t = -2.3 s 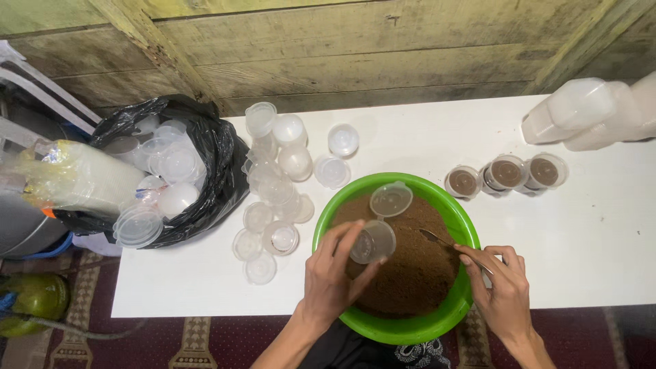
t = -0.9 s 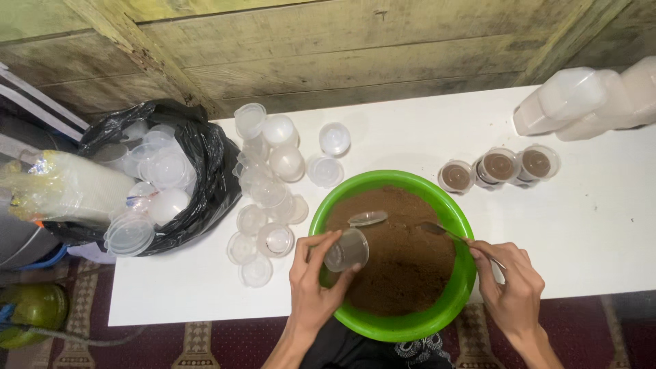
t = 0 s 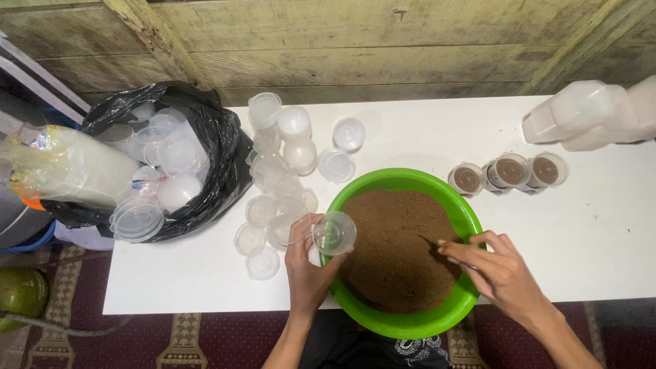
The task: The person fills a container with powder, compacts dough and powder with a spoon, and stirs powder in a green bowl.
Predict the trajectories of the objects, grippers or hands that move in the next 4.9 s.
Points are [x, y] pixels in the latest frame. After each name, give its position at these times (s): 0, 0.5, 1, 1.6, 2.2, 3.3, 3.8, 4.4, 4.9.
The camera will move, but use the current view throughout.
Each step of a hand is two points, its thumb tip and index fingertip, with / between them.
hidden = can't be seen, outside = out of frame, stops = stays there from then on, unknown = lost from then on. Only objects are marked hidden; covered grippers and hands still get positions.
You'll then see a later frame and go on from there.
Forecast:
clear plastic cup with hinged lid: [334, 234] [347, 235] [350, 212] [336, 216] [320, 222] [365, 236] [392, 240] [398, 243] [395, 245]
metal spoon: [448, 252] [467, 245] [436, 262] [464, 246] [466, 240] [464, 253] [465, 247] [476, 254] [476, 254]
left hand: [352, 249]/[320, 217] [368, 254]/[335, 222] [364, 224]/[337, 193] [312, 212]/[343, 202] [290, 218]/[334, 211] [380, 261]/[338, 214] [393, 255]/[370, 210] [400, 260]/[368, 213] [400, 261]/[365, 218]
right hand: [458, 266]/[445, 250] [473, 250]/[462, 243] [448, 280]/[436, 270] [465, 243]/[456, 238] [475, 255]/[473, 240] [473, 265]/[465, 252] [447, 277]/[485, 250] outside [483, 327]/[528, 314]

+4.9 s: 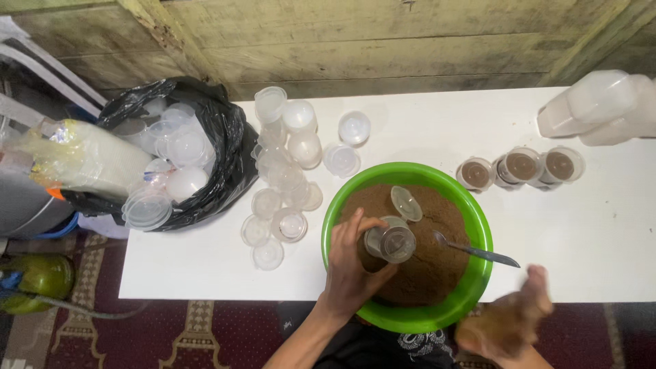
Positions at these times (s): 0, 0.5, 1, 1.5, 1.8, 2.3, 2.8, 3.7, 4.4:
clear plastic cup with hinged lid: [393, 240] [395, 242] [373, 229] [355, 232] [360, 238] [356, 233] [355, 230] [381, 237] [377, 243]
metal spoon: [475, 251] [475, 251] [477, 251] [472, 243] [468, 239] [477, 233] [474, 234] [408, 251] [415, 248]
left hand: [399, 256]/[362, 212] [402, 259]/[366, 216] [368, 239]/[357, 200] [363, 245]/[340, 221] [371, 256]/[352, 212] [360, 245]/[346, 228] [373, 254]/[359, 214] [401, 259]/[385, 219] [398, 262]/[377, 223]
right hand: [480, 324]/[524, 312] [426, 313]/[438, 260] [487, 267]/[490, 242] [484, 243]/[474, 242] [471, 232]/[454, 239] [497, 222]/[481, 229] [493, 223]/[476, 230] [431, 286]/[415, 269] [433, 272]/[429, 255]

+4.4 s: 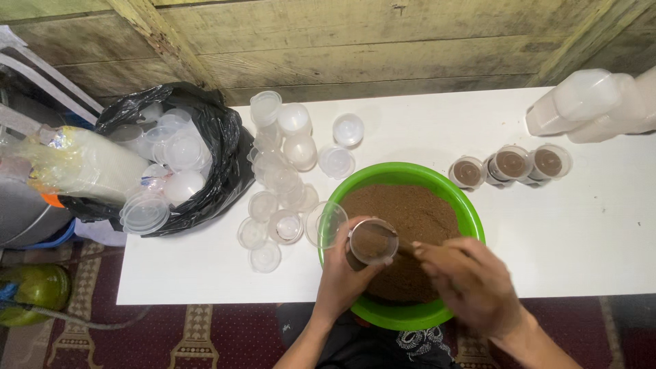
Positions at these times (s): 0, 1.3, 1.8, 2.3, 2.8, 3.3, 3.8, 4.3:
clear plastic cup with hinged lid: [372, 243] [370, 223] [362, 222] [352, 221] [345, 230] [345, 229] [348, 246] [353, 230]
metal spoon: [408, 246] [414, 228] [409, 220] [399, 220] [394, 221] [461, 209] [398, 243] [401, 244]
left hand: [392, 261]/[371, 223] [395, 234]/[363, 200] [386, 222]/[346, 207] [374, 224]/[334, 208] [371, 237]/[333, 212] [320, 242]/[345, 210] [320, 236]/[350, 223] [325, 216]/[350, 208]
right hand: [426, 269]/[422, 252] [441, 224]/[430, 225] [436, 219]/[441, 212] [431, 213]/[435, 207] [415, 217]/[416, 206] [504, 199]/[502, 194] [419, 239]/[434, 229] [422, 254]/[448, 250]

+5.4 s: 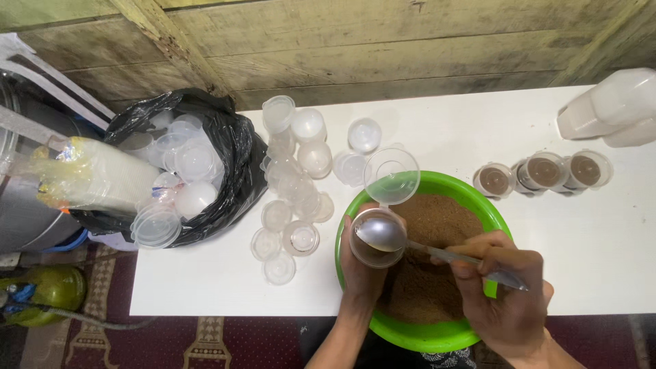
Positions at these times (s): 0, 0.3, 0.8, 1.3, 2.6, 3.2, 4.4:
clear plastic cup with hinged lid: [378, 238] [374, 244] [375, 239] [377, 235] [379, 216] [380, 222] [360, 257]
metal spoon: [436, 252] [430, 241] [424, 231] [430, 233] [432, 237] [445, 244] [551, 240]
left hand: [346, 219]/[374, 210] [342, 210]/[385, 224] [345, 201]/[385, 219] [346, 205]/[387, 216] [348, 222]/[354, 195] [397, 228]/[372, 199] [317, 215]/[366, 252]
right hand: [466, 262]/[486, 266] [457, 248]/[476, 241] [444, 232]/[454, 218] [455, 228]/[479, 235] [452, 251]/[465, 249] [493, 268]/[484, 259] [615, 262]/[602, 260]

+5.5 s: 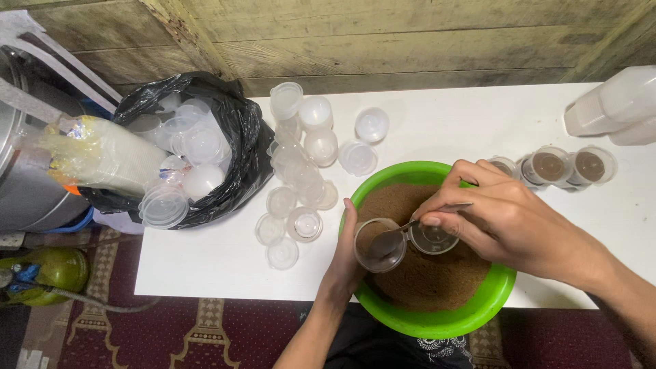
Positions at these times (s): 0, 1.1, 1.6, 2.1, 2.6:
clear plastic cup with hinged lid: [380, 245] [379, 236] [389, 235] [390, 240] [385, 243]
metal spoon: [413, 223] [434, 234] [498, 251] [449, 261] [452, 266]
left hand: [347, 199]/[399, 207] [340, 217]/[380, 210] [384, 260]/[383, 206] [392, 272]/[372, 212] [383, 269]/[367, 218]
right hand: [433, 219]/[422, 217] [464, 229]/[466, 219] [583, 283]/[551, 261] [494, 284]/[483, 266] [500, 310]/[567, 331]

